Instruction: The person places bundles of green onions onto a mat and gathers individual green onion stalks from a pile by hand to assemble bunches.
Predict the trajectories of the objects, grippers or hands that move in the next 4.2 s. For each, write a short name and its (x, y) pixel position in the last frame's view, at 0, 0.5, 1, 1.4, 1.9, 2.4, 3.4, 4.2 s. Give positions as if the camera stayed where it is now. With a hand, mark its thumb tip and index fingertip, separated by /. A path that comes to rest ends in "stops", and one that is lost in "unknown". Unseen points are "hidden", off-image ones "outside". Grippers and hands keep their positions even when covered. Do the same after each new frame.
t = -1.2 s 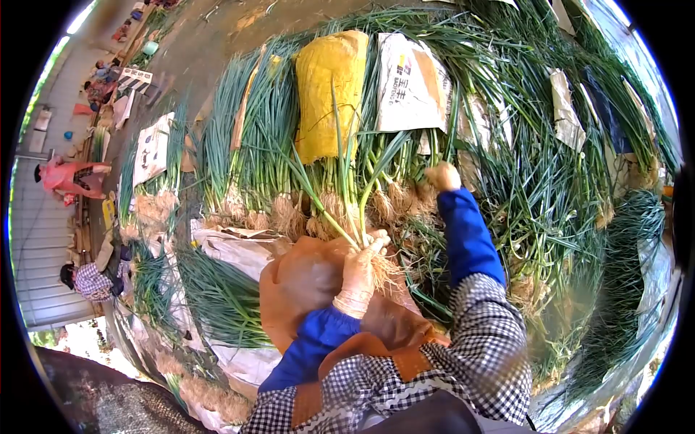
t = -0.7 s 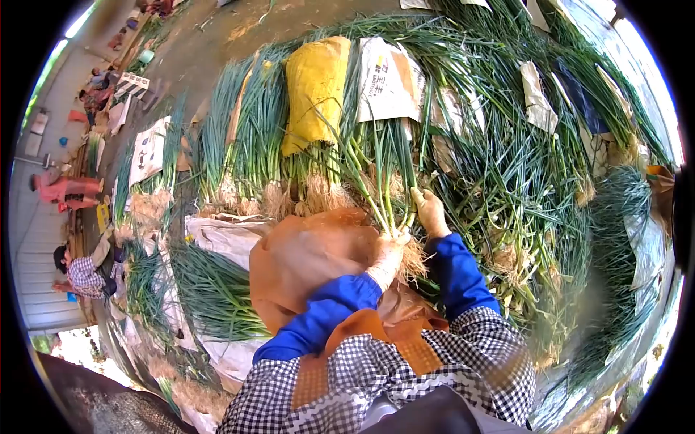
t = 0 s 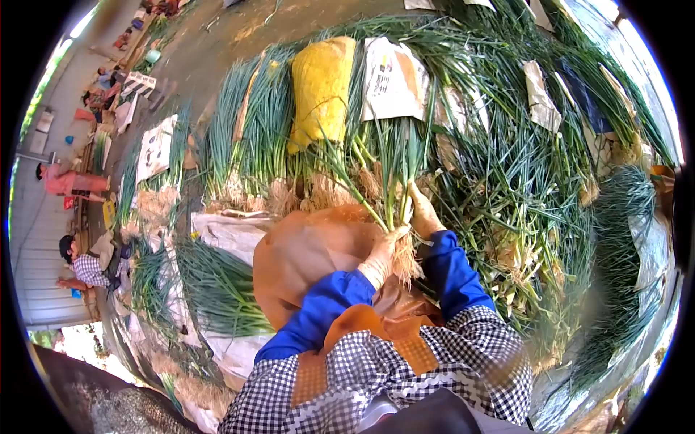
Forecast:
bunch of green onions: (382, 193) (384, 191) (380, 190) (386, 188) (364, 171) (264, 146) (343, 194) (338, 198)
single green onion stalk: (410, 168) (417, 184) (412, 184) (416, 185) hidden hidden hidden hidden
left hand: (403, 225)/(406, 229) (398, 227)/(398, 225) (395, 229)/(393, 221) (394, 231)/(392, 221) (372, 212)/(374, 205) (290, 194)/(294, 173) (377, 220)/(380, 216) (373, 221)/(373, 217)
right hand: (416, 183)/(400, 192) (407, 232)/(404, 233) (397, 222)/(396, 225) (474, 225)/(477, 230) (406, 171)/(402, 177) (397, 157)/(395, 157) (435, 204)/(430, 203) (411, 166)/(413, 161)

